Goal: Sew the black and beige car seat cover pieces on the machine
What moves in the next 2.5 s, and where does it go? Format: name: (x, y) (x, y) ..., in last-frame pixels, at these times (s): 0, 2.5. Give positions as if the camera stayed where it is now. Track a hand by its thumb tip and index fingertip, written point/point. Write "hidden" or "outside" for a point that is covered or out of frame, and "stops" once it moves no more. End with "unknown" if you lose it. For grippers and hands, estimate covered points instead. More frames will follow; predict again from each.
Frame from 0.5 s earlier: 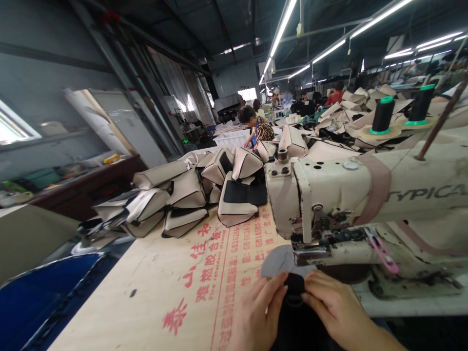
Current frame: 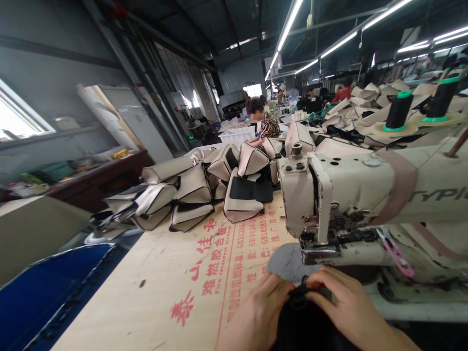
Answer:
black and beige cover piece with strap: (303, 324) (268, 293)
left hand: (285, 297)/(305, 295) (307, 248)/(289, 256)
right hand: (311, 295)/(306, 292) (302, 258)/(296, 263)

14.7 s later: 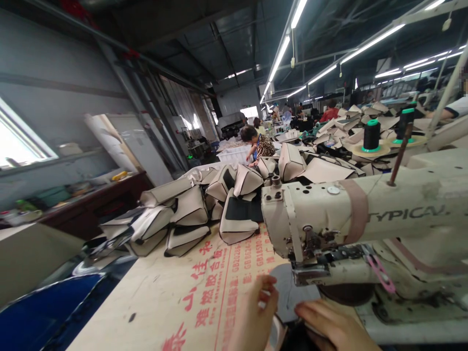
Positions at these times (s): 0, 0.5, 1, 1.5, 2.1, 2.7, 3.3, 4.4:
black and beige cover piece with strap: (294, 337) (300, 348) outside outside outside (304, 338) (307, 341) (312, 346)
left hand: (276, 294)/(278, 286) (272, 256)/(271, 247) outside/(298, 331) outside (291, 328)/(301, 323) (292, 317)/(306, 300) (293, 312)/(308, 311) (296, 302)/(306, 306)

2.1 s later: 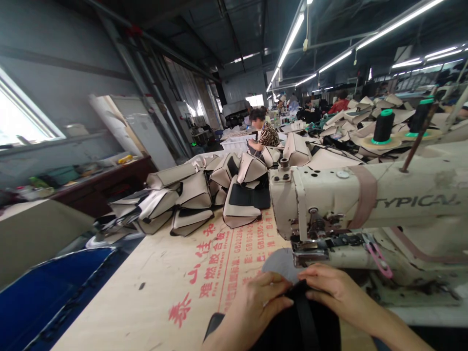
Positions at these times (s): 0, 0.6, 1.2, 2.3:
black and beige cover piece with strap: (301, 324) (299, 309) (302, 311) (306, 315)
left hand: (288, 299)/(297, 295) (289, 291)/(303, 276) (290, 286)/(304, 287) (293, 278)/(303, 282)
right hand: (308, 295)/(297, 287) (309, 289)/(306, 296) (312, 287)/(299, 284) (310, 280)/(305, 283)

